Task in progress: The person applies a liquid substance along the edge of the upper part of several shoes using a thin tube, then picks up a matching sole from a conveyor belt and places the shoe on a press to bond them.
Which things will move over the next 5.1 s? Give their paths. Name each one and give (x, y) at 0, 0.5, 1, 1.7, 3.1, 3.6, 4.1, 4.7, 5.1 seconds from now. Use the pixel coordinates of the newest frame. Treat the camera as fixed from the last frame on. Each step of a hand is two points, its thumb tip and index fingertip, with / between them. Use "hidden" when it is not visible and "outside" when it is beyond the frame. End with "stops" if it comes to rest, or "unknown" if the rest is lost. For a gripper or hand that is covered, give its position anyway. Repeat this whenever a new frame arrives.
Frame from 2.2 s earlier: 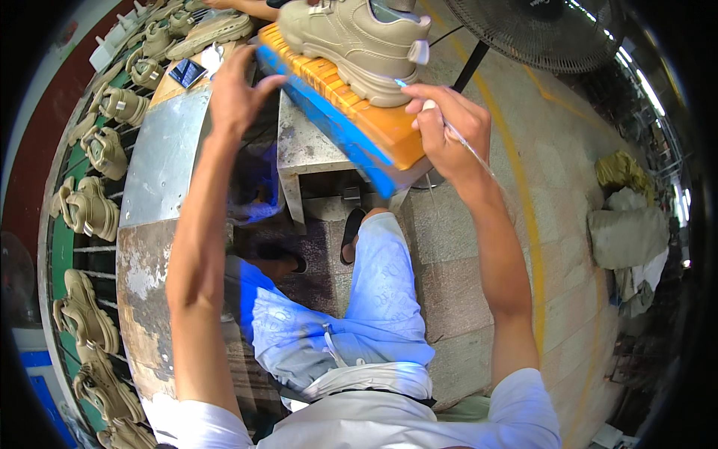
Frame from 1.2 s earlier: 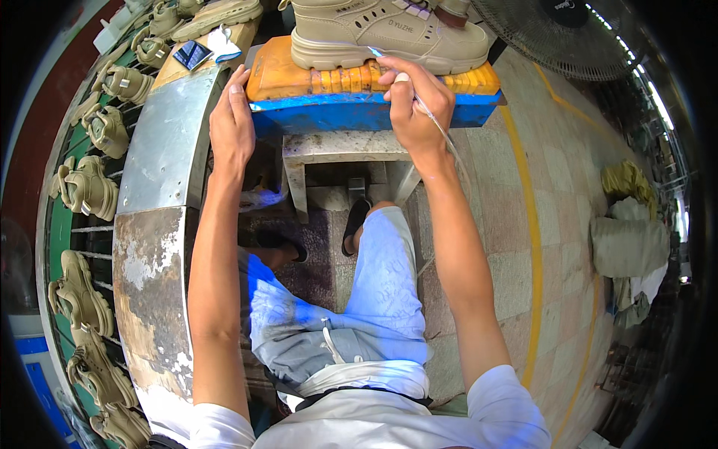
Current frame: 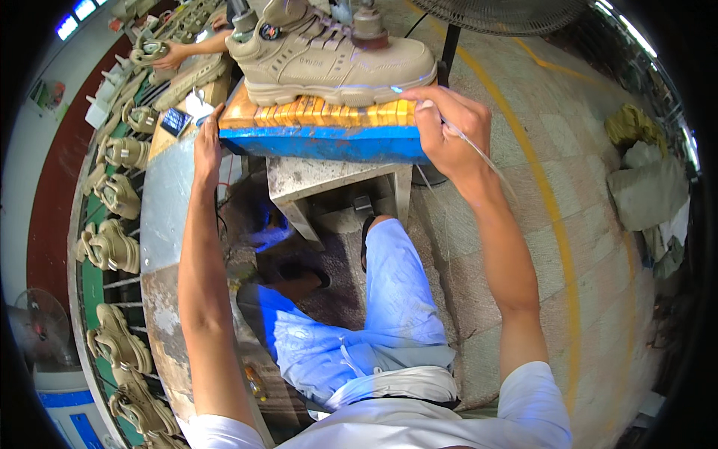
thin blue-tipped applicator pen: (451, 127) (466, 120) (384, 77) (391, 58) (367, 69) (376, 72) (378, 73) (383, 70) (385, 77)
orange and blue turntable block: (328, 126) (313, 118) (348, 147) (318, 124) (318, 124) (316, 124) (319, 121) stops
beige shoe: (331, 58) (314, 58) (313, 55) (149, 219) (114, 285) stops
beige rubber sole: (334, 94) (318, 90) (314, 99) (295, 84) (261, 153) (62, 254) (78, 324) stops
beige shoe: hidden hidden hidden hidden (130, 401) (130, 401) (130, 401) (132, 385) (140, 395)
beige rubber sole: hidden hidden hidden hidden (147, 424) (147, 424) (147, 424) (151, 395) (161, 405)
left hand: (209, 116)/(221, 109) (207, 145)/(209, 132) (268, 76)/(257, 68) (87, 216)/(105, 181) (201, 176)/(223, 165) (73, 286)/(79, 279) (139, 371)/(129, 374) (145, 393)/(139, 399) (153, 403)/(147, 407)
right hand: (422, 102)/(408, 94) (446, 111)/(421, 83) (313, 124)/(363, 70) (322, 111)/(357, 65) (365, 137)/(365, 75) (369, 105)/(357, 85) (374, 107)/(358, 91) (374, 105)/(359, 89) (366, 121)/(352, 100)

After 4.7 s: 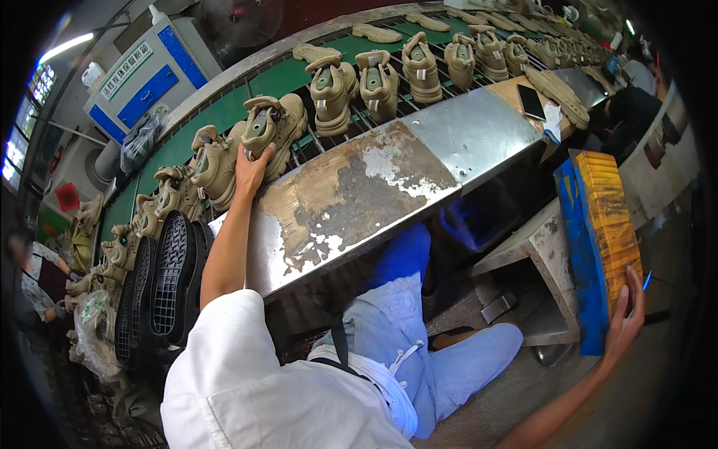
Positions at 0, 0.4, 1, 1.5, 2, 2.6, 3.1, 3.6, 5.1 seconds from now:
thin blue-tipped applicator pen: (646, 282) (646, 289) (433, 220) (642, 291) hidden hidden hidden hidden (554, 358)
orange and blue turntable block: (600, 247) (602, 249) (562, 262) (562, 262) (562, 262) (562, 262) (562, 262) (562, 262) (545, 288)
beige shoe: (270, 128) (272, 141) (343, 209) (598, 202) (616, 226) (615, 224) (620, 234) (614, 223) (581, 299)
beige rubber sole: (283, 155) (289, 173) (342, 250) (583, 247) (593, 246) (591, 240) (596, 253) (593, 241) (572, 307)
left hand: (271, 146)/(254, 138) (272, 158)/(257, 150) (269, 186)/(290, 180) (527, 88)/(541, 109) (570, 179)/(579, 152) (570, 184)/(584, 155) (584, 227)/(596, 179) (593, 182)/(594, 158) (535, 313)/(565, 294)
right hand: (626, 288)/(630, 270) (620, 289)/(627, 271) (374, 258)/(405, 213) (585, 287)/(627, 270) (611, 288)/(633, 270) (608, 284)/(631, 265) (607, 288)/(636, 267) (609, 285)/(632, 268) (561, 365)/(563, 350)

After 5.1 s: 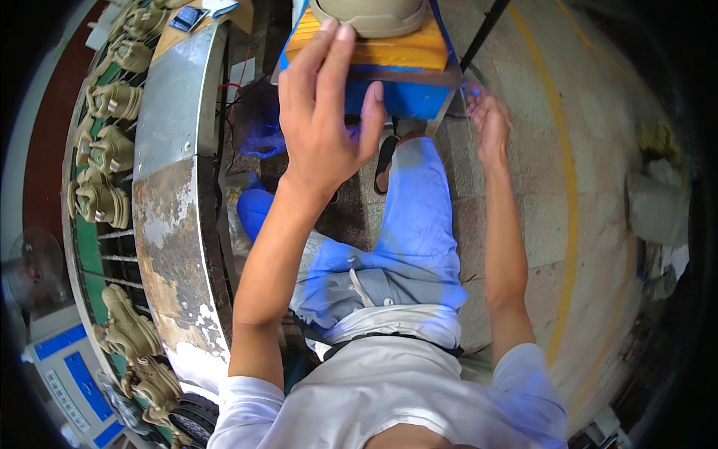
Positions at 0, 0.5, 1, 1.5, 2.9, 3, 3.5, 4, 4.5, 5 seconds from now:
thin blue-tipped applicator pen: (471, 94) (506, 135) (517, 108) (464, 115) (438, 25) (439, 29) (385, 46) (402, 24) (451, 15) (489, 49)
orange and blue turntable block: (376, 58) (376, 53) (374, 48) (331, 68) (328, 33) (324, 36) (328, 42) (346, 24) (339, 28) (340, 41)
beige shoe: (370, 9) (393, 4) outside (350, 9) outside outside outside outside outside outside
beige rubber sole: (372, 27) (387, 27) (383, 26) (340, 37) outside outside outside outside outside (351, 7)
left hand: (365, 82)/(352, 30) (438, 120)/(434, 74) (428, 115)/(431, 70) (331, 108)/(337, 65) (255, 33)/(211, 12) (251, 23)/(216, 5) (233, 85)/(240, 73) (211, 57)/(220, 42) (206, 52)/(221, 38) (205, 34)/(222, 26)
right hand: (485, 92)/(471, 81) (481, 85)/(448, 54) (466, 62)/(449, 45) (432, 63)/(389, 44) outside (403, 3)/outside (352, 24)/(333, 11) (368, 5)/outside outside (456, 18)/(441, 9)

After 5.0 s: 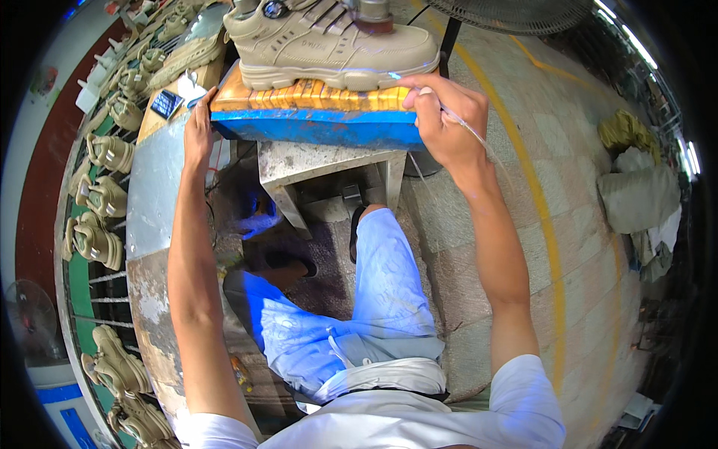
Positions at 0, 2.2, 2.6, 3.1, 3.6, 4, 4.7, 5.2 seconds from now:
thin blue-tipped applicator pen: (451, 114) hidden hidden (316, 70) (237, 152) (254, 170) (233, 252) (227, 294)
orange and blue turntable block: (320, 114) (292, 142) stops
beige shoe: (331, 43) (149, 355) (113, 323) (99, 322) stops
beige rubber sole: (331, 79) (280, 72) (281, 69) (234, 163) (66, 275) (69, 345) hidden hidden
beige shoe with sole: hidden (137, 410) (137, 410) (137, 410) (137, 410) (137, 410) (133, 396) (176, 421)
left hand: (199, 99)/(215, 91) (160, 367)/(138, 366) (116, 315)/(103, 326) (141, 280)/(144, 266) (74, 331)/(79, 314) (92, 345)/(88, 336) (138, 399)/(136, 407) (193, 417)/(188, 434)
right hand: (420, 88)/(406, 81) (351, 85)/(365, 51) (348, 78)/(363, 46) (325, 151)/(317, 72) (254, 216)/(233, 158) (275, 229)/(252, 185) (267, 244)/(241, 216) (255, 331)/(232, 315)

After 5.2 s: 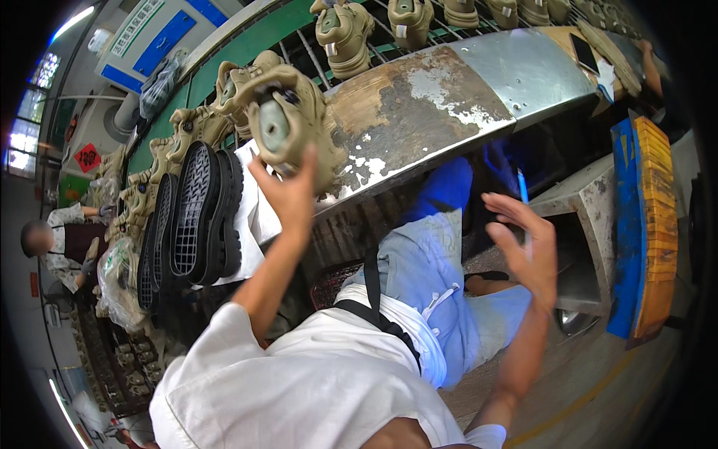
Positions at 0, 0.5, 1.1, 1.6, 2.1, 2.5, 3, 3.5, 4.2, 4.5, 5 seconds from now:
thin blue-tipped applicator pen: (523, 189) (534, 188) hidden hidden hidden hidden hidden hidden (602, 333) (617, 347) (610, 373)
orange and blue turntable block: (642, 230) (642, 230) (642, 230) (642, 230) (642, 230) (642, 230) (642, 230) (642, 230) (633, 250) (615, 260) (615, 258)
beige shoe with sole: (292, 126) (437, 149) (674, 209) (677, 203) (677, 211) (678, 217) (675, 200) (672, 196) (660, 212) (643, 257) (647, 273)
left hand: (316, 149)/(278, 144) (331, 90)/(356, 95) (665, 112)/(657, 122) (649, 138)/(657, 113) (641, 171)/(657, 128) (654, 191)/(667, 150) (646, 127)/(652, 106) (631, 137)/(651, 112) (631, 193)/(644, 154) (595, 268)/(623, 271) (594, 336)/(618, 328)
right hand: (490, 226)/(493, 193) (465, 217)/(511, 170) (657, 254)/(674, 266) (674, 269)/(680, 263) (662, 270)/(676, 259) (659, 269)/(680, 261) (662, 264)/(681, 257) (660, 259)/(678, 254) (611, 338)/(612, 323) (615, 361)/(627, 341) (630, 349)/(641, 322)

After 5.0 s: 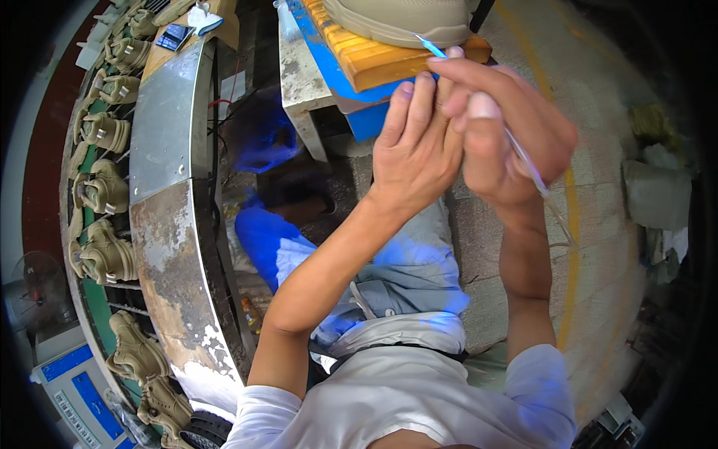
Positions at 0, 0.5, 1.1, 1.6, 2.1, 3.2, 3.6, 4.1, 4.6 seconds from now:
thin blue-tipped applicator pen: (510, 140) (531, 118) (490, 136) (364, 83) (349, 24) (398, 26) (389, 14) (424, 15) (451, 5)
orange and blue turntable block: (376, 62) (368, 63) (327, 82) (313, 67) (326, 39) (335, 51) (347, 32) (348, 32) (335, 37)
beige shoe with sole: (398, 20) (395, 21) (337, 34) (274, 27) outside outside outside outside outside
left hand: (458, 126)/(461, 85) (455, 133)/(455, 92) (351, 123)/(365, 82) (233, 106)/(231, 72) (262, 40)/(202, 27) (242, 96)/(242, 86) (213, 57)/(216, 51) (207, 61)/(214, 51) (199, 56)/(214, 45)
right hand: (486, 89)/(448, 56) (490, 73)/(467, 56) (455, 90)/(411, 67) (324, 53)/(297, 45) (313, 6)/(288, 2) (361, 12)/(337, 5) outside outside outside

